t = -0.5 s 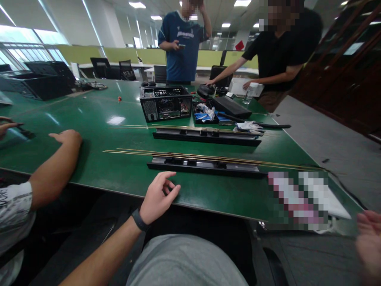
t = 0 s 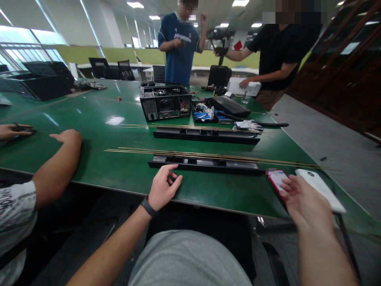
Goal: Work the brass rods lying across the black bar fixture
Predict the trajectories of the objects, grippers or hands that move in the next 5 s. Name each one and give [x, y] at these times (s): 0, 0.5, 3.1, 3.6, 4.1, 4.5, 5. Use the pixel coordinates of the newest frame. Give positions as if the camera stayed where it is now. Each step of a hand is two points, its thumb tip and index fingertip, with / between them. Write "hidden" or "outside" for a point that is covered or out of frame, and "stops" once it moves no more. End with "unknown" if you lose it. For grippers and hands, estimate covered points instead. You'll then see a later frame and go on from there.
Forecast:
thin brass rod: [207, 158] [207, 158] [203, 151] [202, 151] [201, 151] [201, 151] [196, 150]
long black bar fixture: [206, 164] [205, 164] [202, 158] stops
left hand: [180, 175]/[178, 166] [178, 164]/[176, 157] [176, 158]/[175, 148] stops

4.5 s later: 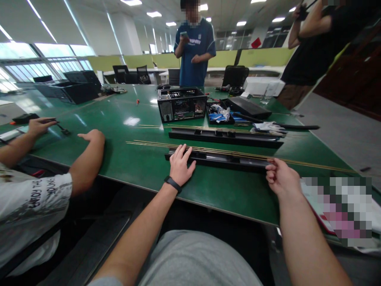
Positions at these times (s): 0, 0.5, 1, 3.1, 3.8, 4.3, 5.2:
thin brass rod: [217, 153] [211, 152] [212, 153] [210, 153] stops
left hand: [192, 161]/[192, 148] [192, 161]/[192, 149] [193, 161]/[192, 148] [193, 162]/[192, 149] [193, 162]/[193, 149] [193, 162]/[193, 149] [189, 159]/[188, 157]
right hand: [272, 157]/[270, 161] [265, 156]/[263, 161] [274, 159]/[272, 162] [259, 154]/[259, 160] [266, 157]/[263, 160] [262, 155]/[260, 161] [262, 156]/[256, 166]

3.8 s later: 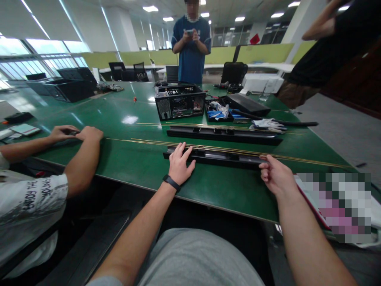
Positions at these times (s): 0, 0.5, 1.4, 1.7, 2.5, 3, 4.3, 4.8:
thin brass rod: [207, 150] [206, 150] [208, 150] [208, 151] [207, 158] [205, 158] [219, 159] [200, 158]
long black bar fixture: [214, 158] [214, 158] [215, 160] [216, 162] [221, 168] stops
left hand: [192, 160]/[192, 147] [192, 160]/[192, 147] [188, 157]/[187, 155] [189, 157]/[188, 156] [195, 169]/[195, 165] [196, 172]/[195, 165] stops
right hand: [265, 154]/[262, 157] [262, 152]/[260, 158] [262, 153]/[256, 164] [266, 156]/[260, 167] [273, 162]/[266, 173] [276, 161]/[274, 169] [297, 166]/[297, 170] [257, 160]/[258, 165]

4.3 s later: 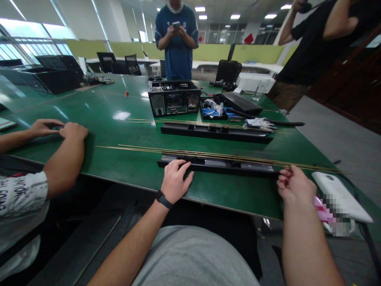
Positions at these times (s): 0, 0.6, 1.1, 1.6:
thin brass rod: [213, 157] [195, 155] [201, 156] hidden
right hand: [286, 164]/[286, 168] [250, 158]/[251, 163] [257, 158]/[260, 163] unknown

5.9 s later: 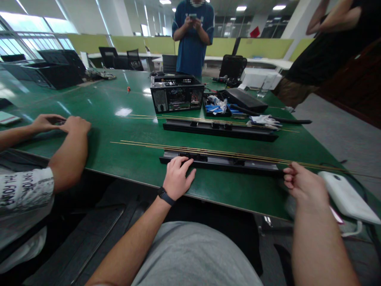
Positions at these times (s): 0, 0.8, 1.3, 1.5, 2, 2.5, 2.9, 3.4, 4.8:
thin brass rod: [221, 156] [222, 156] [221, 155] [221, 155] [219, 155] [211, 154] [207, 154] [206, 154] hidden
right hand: [290, 164]/[293, 166] [308, 171]/[314, 171] unknown

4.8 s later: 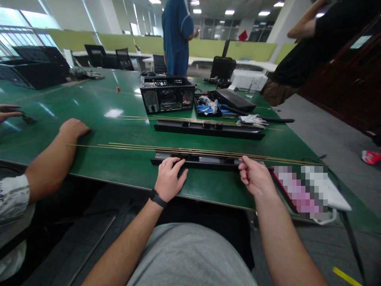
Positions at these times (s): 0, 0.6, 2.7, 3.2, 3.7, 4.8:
thin brass rod: hidden [189, 153] hidden [213, 155] hidden [211, 154]

